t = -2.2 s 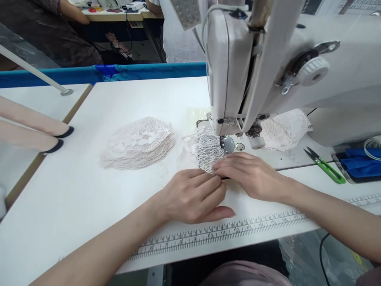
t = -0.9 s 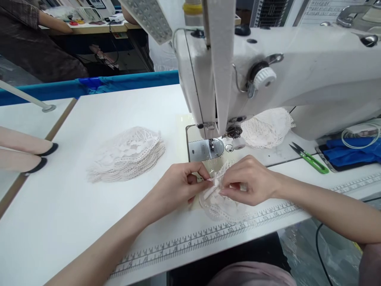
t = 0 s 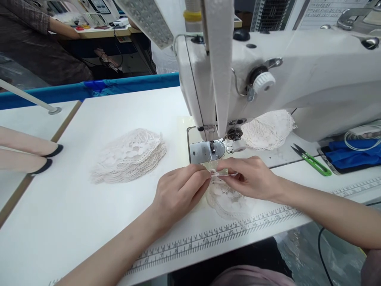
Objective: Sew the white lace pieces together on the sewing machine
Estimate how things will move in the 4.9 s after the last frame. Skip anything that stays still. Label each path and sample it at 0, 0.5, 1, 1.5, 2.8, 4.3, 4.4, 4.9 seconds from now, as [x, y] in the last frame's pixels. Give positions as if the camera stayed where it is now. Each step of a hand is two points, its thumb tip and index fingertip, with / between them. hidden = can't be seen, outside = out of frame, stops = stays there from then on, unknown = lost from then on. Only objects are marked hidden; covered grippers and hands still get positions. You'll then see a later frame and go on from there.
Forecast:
white lace piece: [228, 196] [228, 197] [230, 197] [234, 200] [229, 203] [234, 210] [234, 209] [232, 205]
left hand: [206, 174]/[209, 177] [209, 181]/[214, 182] [209, 184]/[217, 187] [212, 184]/[217, 186] [211, 182]/[218, 180] [210, 187]/[213, 193] [210, 186]/[213, 191] [211, 180]/[216, 177]
right hand: [224, 175]/[217, 170] [224, 184]/[221, 182] [223, 168]/[218, 172] [222, 169]/[221, 171] unknown

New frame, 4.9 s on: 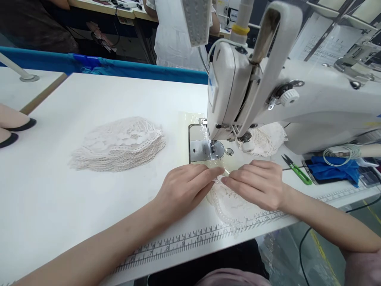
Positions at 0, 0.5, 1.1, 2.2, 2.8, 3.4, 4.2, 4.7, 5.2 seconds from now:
white lace piece: [233, 202] [234, 197] [231, 184] [229, 167] [226, 163] [224, 151] stops
left hand: [214, 176]/[220, 174] [212, 172]/[213, 175] [214, 171]/[220, 164] [217, 172]/[217, 162] [211, 168]/[220, 161] [217, 149]/[216, 160] [214, 173]/[221, 168] [214, 166]/[217, 161] [214, 166]/[216, 161]
right hand: [230, 181]/[228, 186] [221, 162]/[218, 166] [227, 159]/[220, 158] [223, 157]/[224, 153] [221, 174]/[222, 162] [223, 160]/[219, 152] [228, 164]/[221, 165] [227, 157]/[221, 160] [223, 162]/[219, 157]

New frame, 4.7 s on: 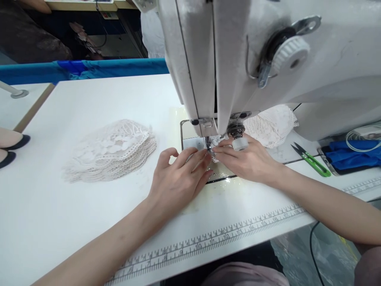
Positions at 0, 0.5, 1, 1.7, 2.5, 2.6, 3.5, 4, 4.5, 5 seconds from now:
white lace piece: [217, 148] [216, 149] [215, 148] [216, 149] [217, 162] [210, 165] [210, 164] [192, 149] stops
left hand: [210, 167]/[213, 160] [209, 166]/[211, 160] [208, 162]/[209, 156] [208, 162]/[211, 154] [208, 166]/[199, 164] [194, 156]/[185, 160] [208, 175]/[206, 166] [212, 175]/[214, 158] [215, 176]/[213, 161] [207, 174]/[211, 162]
right hand: [223, 155]/[218, 158] [219, 161]/[215, 155] [218, 159]/[215, 152] [218, 158]/[215, 152] [221, 152]/[225, 150] [227, 149]/[226, 150] [236, 142]/[224, 150] [227, 157]/[216, 162] [228, 156]/[217, 160] [227, 155]/[216, 158]

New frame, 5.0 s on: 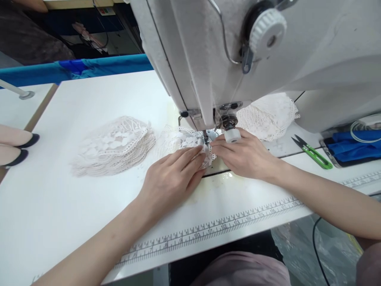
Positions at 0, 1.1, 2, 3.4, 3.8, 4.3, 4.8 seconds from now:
white lace piece: [188, 143] [198, 148] [185, 146] [184, 141] [184, 140] [183, 138] [182, 134]
left hand: [205, 168]/[208, 156] [206, 147]/[209, 146] [201, 170]/[215, 161] [205, 168]/[214, 158] [205, 167]/[212, 157] [204, 166]/[209, 156] [204, 159]/[206, 148]
right hand: [224, 149]/[213, 152] [212, 141]/[210, 141] [218, 157]/[217, 162] [220, 151]/[211, 153] [222, 150]/[213, 153] [220, 147]/[213, 148] [221, 144]/[213, 145]

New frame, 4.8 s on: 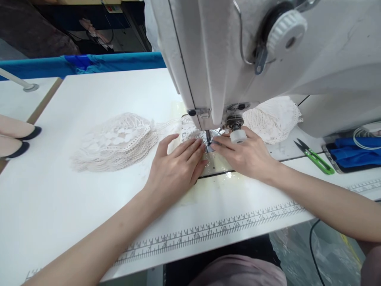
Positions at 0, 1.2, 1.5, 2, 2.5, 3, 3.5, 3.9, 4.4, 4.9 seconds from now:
white lace piece: [186, 133] [83, 238] [80, 229] [72, 140] [112, 137] stops
white lace piece: [272, 118] [272, 118] [272, 118] [272, 118] [272, 118] [272, 118] [268, 115] [263, 117] [221, 198] [206, 201]
left hand: [206, 158]/[209, 148] [25, 173]/[59, 168] [79, 222]/[105, 197] [48, 120]/[54, 144] [77, 122]/[85, 115] [184, 193]/[187, 183] [216, 172]/[218, 171] [212, 170]/[216, 169] [209, 172]/[217, 191] [211, 173]/[203, 189]
right hand: [224, 145]/[215, 145] [78, 200]/[102, 195] [29, 221]/[62, 215] [98, 129]/[116, 136] [146, 124]/[144, 122] [247, 162]/[241, 164] [262, 132]/[261, 135] [269, 128]/[262, 134] [248, 187]/[245, 187] [212, 177]/[213, 171]

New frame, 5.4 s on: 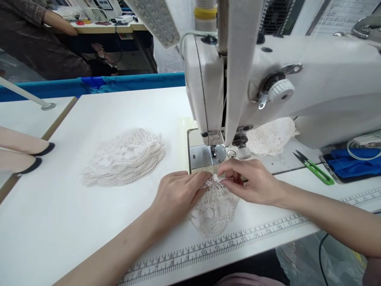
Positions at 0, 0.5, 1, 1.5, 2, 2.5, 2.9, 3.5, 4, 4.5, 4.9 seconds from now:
white lace piece: [213, 207] [216, 207] [217, 205] [221, 198] [219, 191] [216, 183] [218, 182] [217, 174] [213, 168] [218, 157] [217, 159]
left hand: [206, 178]/[209, 180] [212, 183]/[213, 181] [208, 185]/[222, 180] [211, 181]/[208, 170] [213, 183]/[218, 173] [216, 178]/[218, 163] [216, 179]/[221, 163] [216, 174]/[218, 162] [209, 192]/[209, 196] [216, 167]/[212, 173] [213, 171]/[201, 188]
right hand: [224, 181]/[218, 179] [226, 179]/[217, 182] [227, 193]/[229, 200] [219, 168]/[216, 171] [223, 163]/[222, 160] [223, 164]/[219, 157] [223, 164]/[222, 160] [225, 160]/[222, 153] [233, 177]/[235, 184] [234, 157]/[223, 157] [230, 165]/[224, 169]

